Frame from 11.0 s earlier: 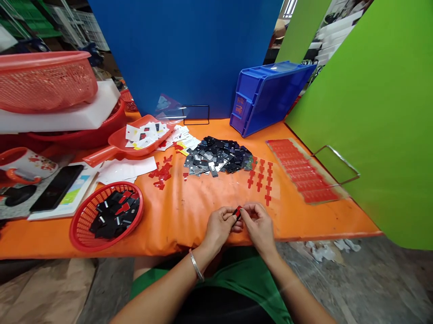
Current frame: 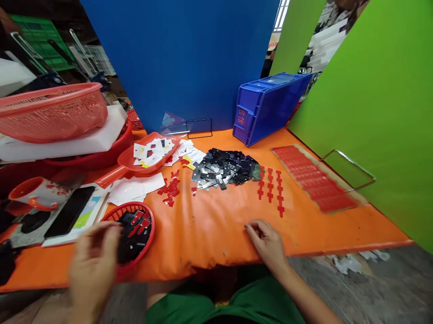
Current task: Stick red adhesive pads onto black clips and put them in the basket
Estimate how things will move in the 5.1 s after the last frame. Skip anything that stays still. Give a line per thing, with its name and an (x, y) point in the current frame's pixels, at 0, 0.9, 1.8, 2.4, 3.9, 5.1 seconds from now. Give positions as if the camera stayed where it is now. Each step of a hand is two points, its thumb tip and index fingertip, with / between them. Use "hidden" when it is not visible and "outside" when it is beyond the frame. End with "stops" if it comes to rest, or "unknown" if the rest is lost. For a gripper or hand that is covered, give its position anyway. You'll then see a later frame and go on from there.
black clip: hidden (219, 193) (212, 225) (235, 214) (263, 209) (252, 228)
red adhesive pad: (281, 210) (281, 210) (281, 210) (281, 210) (283, 219) (257, 230)
left hand: (131, 237)/(126, 227) (209, 223)/(209, 217) (212, 227)/(213, 227) (239, 213)/(235, 216) (268, 218)/(267, 212) (255, 238)/(258, 232)
right hand: (248, 226)/(248, 231) (221, 197)/(224, 203) (226, 233)/(216, 221) (290, 211)/(286, 212) (285, 218)/(289, 220) (255, 231)/(260, 229)

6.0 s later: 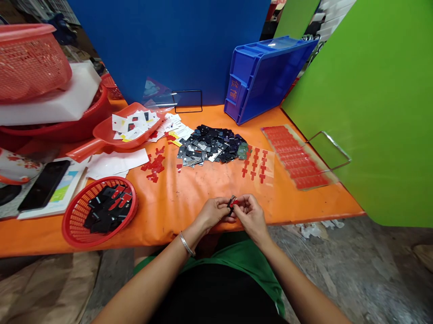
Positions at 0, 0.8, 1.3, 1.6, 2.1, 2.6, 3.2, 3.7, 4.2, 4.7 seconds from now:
black clip: (231, 202) (231, 204) (232, 203) (232, 203) (231, 203) (204, 191) hidden hidden hidden hidden
red adhesive pad: (235, 203) (233, 203) (233, 201) (233, 201) (221, 195) (205, 188) hidden hidden hidden hidden
black clip: hidden hidden hidden hidden hidden hidden hidden hidden (219, 197) (223, 209)
left hand: (237, 210)/(237, 205) (236, 204)/(237, 204) (237, 204)/(237, 205) (236, 205)/(237, 205) (235, 205)/(237, 205) (197, 192)/(204, 189) (160, 169)/(161, 171) (191, 155)/(190, 153) (209, 198)/(213, 202) (222, 211)/(222, 211)
right hand: (233, 203)/(238, 203) (236, 204)/(236, 203) (238, 198)/(238, 200) (237, 198)/(238, 201) (235, 197)/(238, 194) (238, 196)/(238, 203) (238, 197)/(238, 202) (240, 196)/(238, 203) (232, 196)/(228, 205) (231, 201)/(231, 207)

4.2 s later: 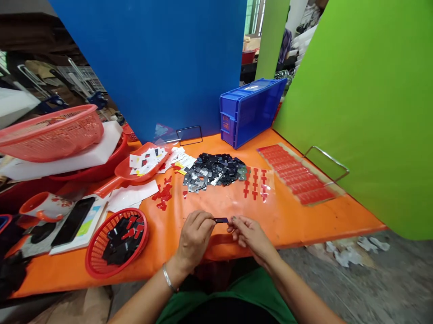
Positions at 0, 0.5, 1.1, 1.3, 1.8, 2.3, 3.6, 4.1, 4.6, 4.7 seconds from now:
black clip: (221, 220) (227, 232) (231, 207) (233, 193) (236, 190) (236, 215) (234, 222) stops
red adhesive pad: (246, 193) (246, 193) (247, 189) (246, 190) (249, 193) (243, 213) (239, 222) stops
left hand: (211, 222)/(215, 225) (226, 235)/(226, 234) (234, 205)/(231, 206) (235, 192)/(234, 192) (237, 187)/(237, 186) (237, 222)/(239, 214) (237, 229)/(239, 221) (237, 228)/(239, 221) (239, 224)/(238, 222) (239, 224)/(238, 222)
right hand: (232, 218)/(231, 228) (233, 224)/(234, 230) (250, 192)/(248, 191) (249, 191)/(247, 191) (252, 189)/(252, 191) (242, 214)/(247, 212) (236, 222)/(241, 220) (237, 222)/(241, 221) stops

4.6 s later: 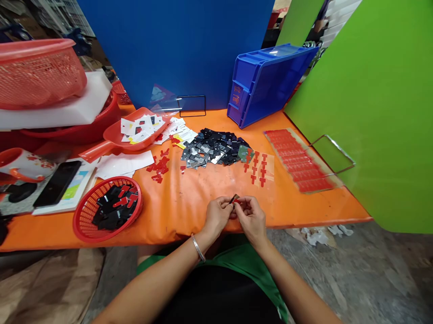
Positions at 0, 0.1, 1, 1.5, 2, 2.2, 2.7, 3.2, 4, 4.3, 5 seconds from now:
black clip: hidden hidden hidden hidden hidden hidden hidden (197, 159) (199, 196) (201, 196) (239, 178)
left hand: (237, 203)/(237, 201) (237, 203)/(237, 201) (240, 203)/(237, 203) (240, 205)/(238, 204) (242, 204)/(239, 208) (240, 203)/(239, 208) (110, 193)/(112, 189) (183, 204)/(189, 203) (195, 198)/(198, 197) (196, 198)/(198, 197) (241, 178)/(236, 181)
right hand: (235, 203)/(238, 201) (236, 204)/(238, 202) (239, 198)/(241, 200) (237, 199)/(242, 197) (239, 199)/(240, 208) (244, 196)/(242, 208) (234, 201)/(234, 205) (199, 161)/(198, 161) (210, 196)/(200, 192) (208, 199)/(199, 194) (257, 177)/(256, 178)

